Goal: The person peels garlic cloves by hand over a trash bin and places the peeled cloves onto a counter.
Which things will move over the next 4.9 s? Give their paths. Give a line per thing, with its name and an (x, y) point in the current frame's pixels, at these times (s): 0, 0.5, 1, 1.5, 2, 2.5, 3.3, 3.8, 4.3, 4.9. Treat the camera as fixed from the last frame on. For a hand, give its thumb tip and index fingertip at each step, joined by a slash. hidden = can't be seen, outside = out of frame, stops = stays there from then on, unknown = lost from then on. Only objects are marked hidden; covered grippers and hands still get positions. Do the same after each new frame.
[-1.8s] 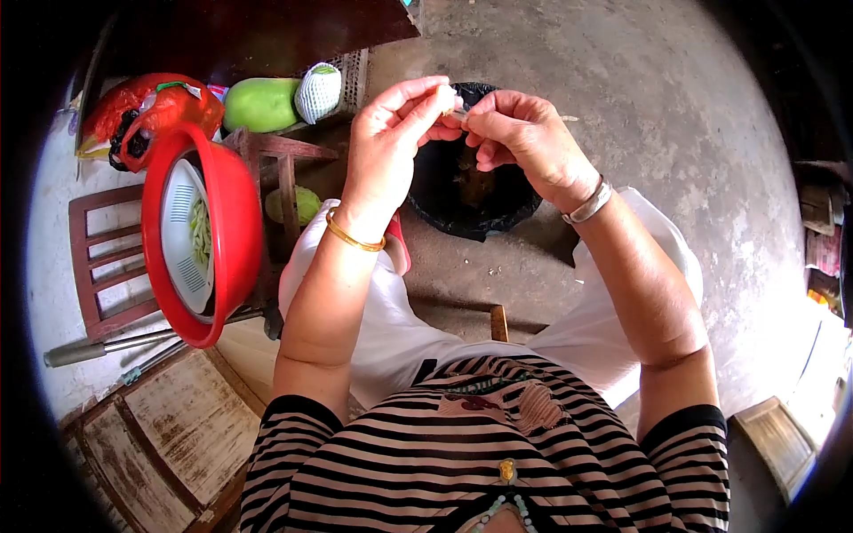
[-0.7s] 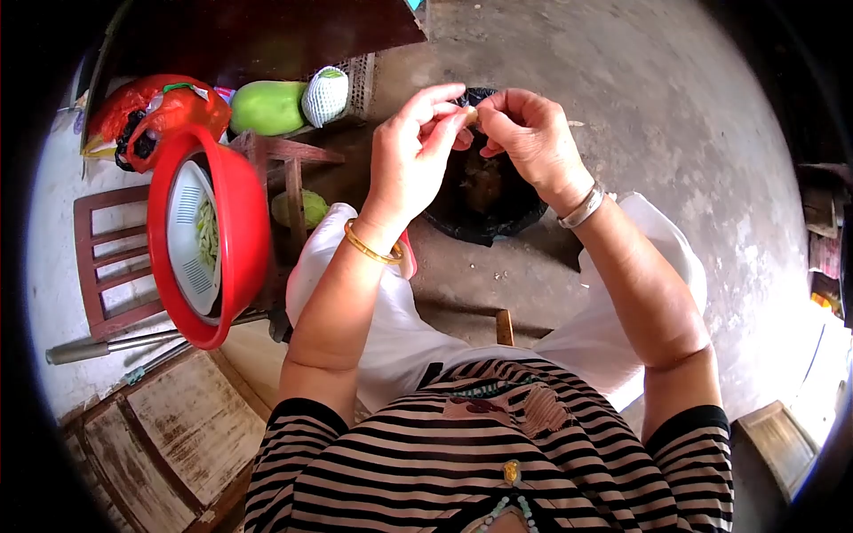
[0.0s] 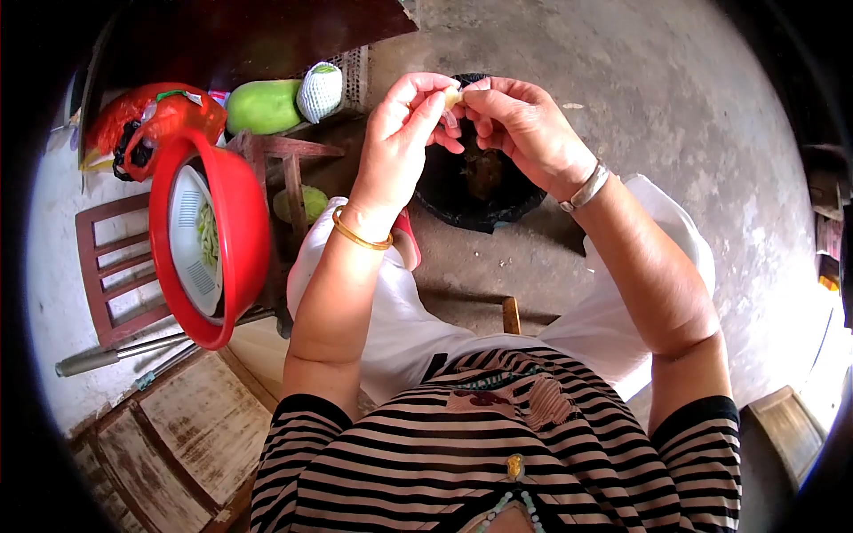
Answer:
left hand: (444, 95)/(458, 87) (449, 102)/(456, 98) (425, 88)/(438, 86) (415, 78)/(441, 79) (448, 104)/(458, 78) (442, 111)/(465, 84) (437, 122)/(464, 101) (444, 122)/(469, 102) (445, 102)/(460, 81) (445, 112)/(456, 97)
right hand: (473, 96)/(464, 106) (471, 107)/(470, 109) (470, 98)/(468, 105) (474, 91)/(474, 99) (463, 105)/(464, 110) (465, 110)/(465, 111) (464, 112)/(455, 126) (468, 113)/(461, 129) (470, 100)/(459, 109) (468, 108)/(464, 117)

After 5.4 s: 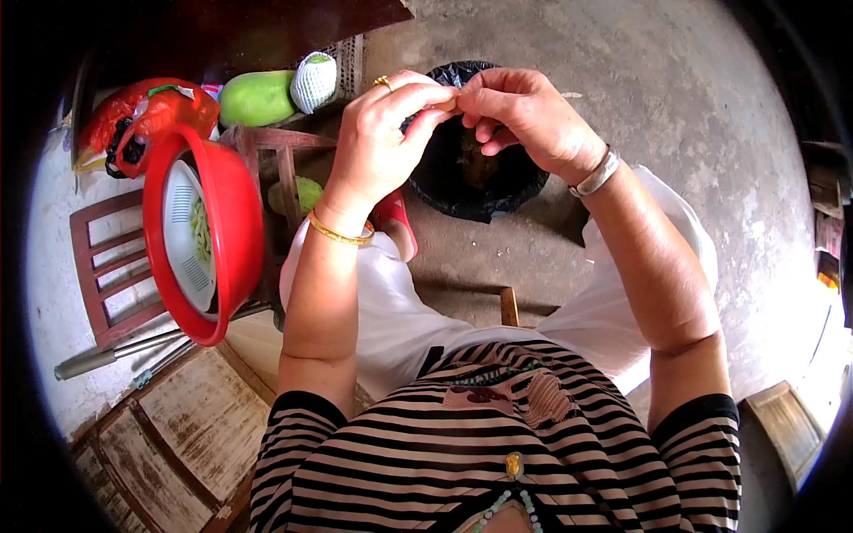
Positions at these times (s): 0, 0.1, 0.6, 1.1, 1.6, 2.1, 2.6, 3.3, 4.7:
garlic clove: (448, 103) (448, 102) (451, 86) (438, 82) (423, 81) (424, 83) (443, 85) (457, 90) (446, 91)
left hand: (438, 108)/(451, 91) (440, 108)/(449, 91) (447, 95)/(452, 77) (426, 78)/(440, 69) (406, 79)/(426, 63) (402, 82)/(426, 71) (428, 84)/(440, 74) (449, 94)/(455, 74) (430, 81)/(439, 72)
right hand: (465, 99)/(460, 111) (466, 98)/(461, 109) (464, 85)/(462, 97) (469, 90)/(465, 96) (476, 88)/(472, 99) (490, 87)/(481, 87) (470, 88)/(472, 85) (473, 89)/(472, 96) (459, 101)/(462, 100)

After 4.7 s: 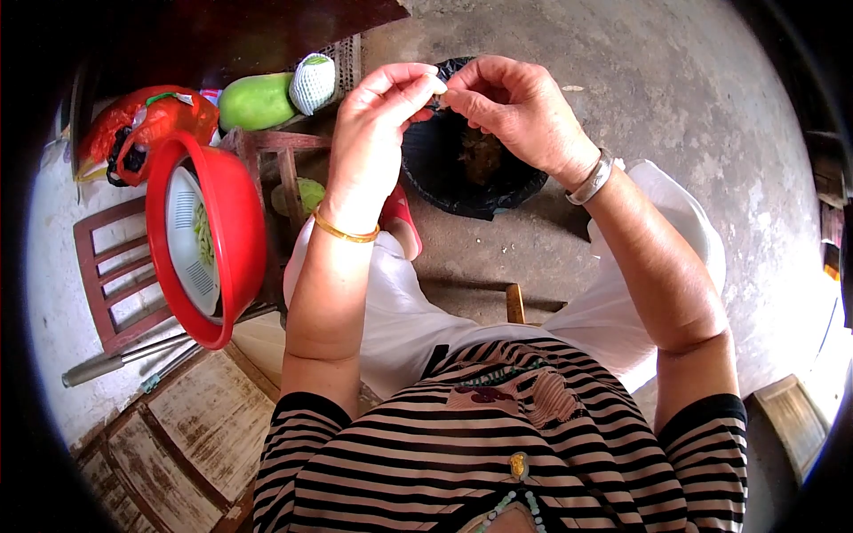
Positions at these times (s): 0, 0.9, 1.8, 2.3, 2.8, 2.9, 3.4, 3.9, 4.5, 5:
garlic clove: (439, 88) (445, 105) (446, 101) (438, 90) (446, 85) (449, 85) (454, 87) (459, 87) (442, 80) (431, 82)
left hand: (422, 79)/(431, 69) (426, 94)/(443, 100) (426, 84)/(448, 107) (418, 76)/(438, 97) (425, 83)/(434, 84) (431, 84)/(437, 87) (439, 85)/(448, 91) (445, 89)/(453, 91) (419, 77)/(443, 84) (408, 74)/(436, 84)
right hand: (453, 98)/(456, 97) (466, 119)/(471, 111) (464, 108)/(467, 109) (470, 110)/(468, 110) (462, 97)/(459, 103) (461, 95)/(461, 102) (466, 91)/(467, 98) (469, 91)/(469, 96) (472, 88)/(472, 94) (468, 114)/(482, 111)

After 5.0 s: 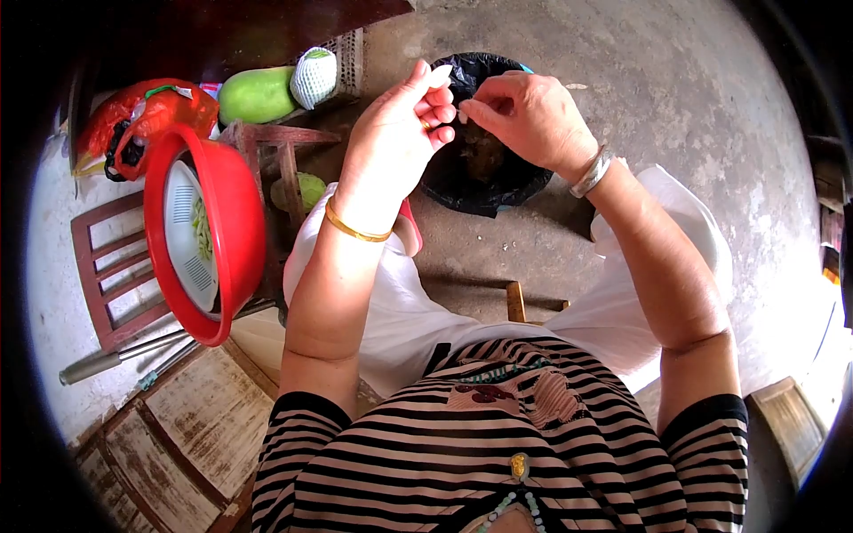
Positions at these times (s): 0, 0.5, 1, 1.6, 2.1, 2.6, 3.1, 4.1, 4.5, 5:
garlic clove: (440, 76) (448, 78) (453, 77) (460, 98) (447, 94) (451, 79) (451, 75) (454, 73) (445, 72) (451, 86)
left hand: (417, 67)/(445, 78) (427, 68)/(451, 84) (436, 72)/(443, 84) (456, 83)/(452, 98) (435, 73)/(444, 93) (430, 70)/(443, 82) (437, 76)/(444, 78) (450, 83)/(449, 64) (438, 74)/(442, 54) (445, 80)/(457, 64)
right hand: (476, 109)/(491, 107) (488, 111)/(489, 104) (482, 94)/(483, 91) (480, 110)/(482, 103) (475, 98)/(477, 98) (461, 87)/(465, 90) (465, 78)/(464, 81) (481, 69)/(466, 75) (466, 81)/(465, 76) (468, 92)/(472, 92)

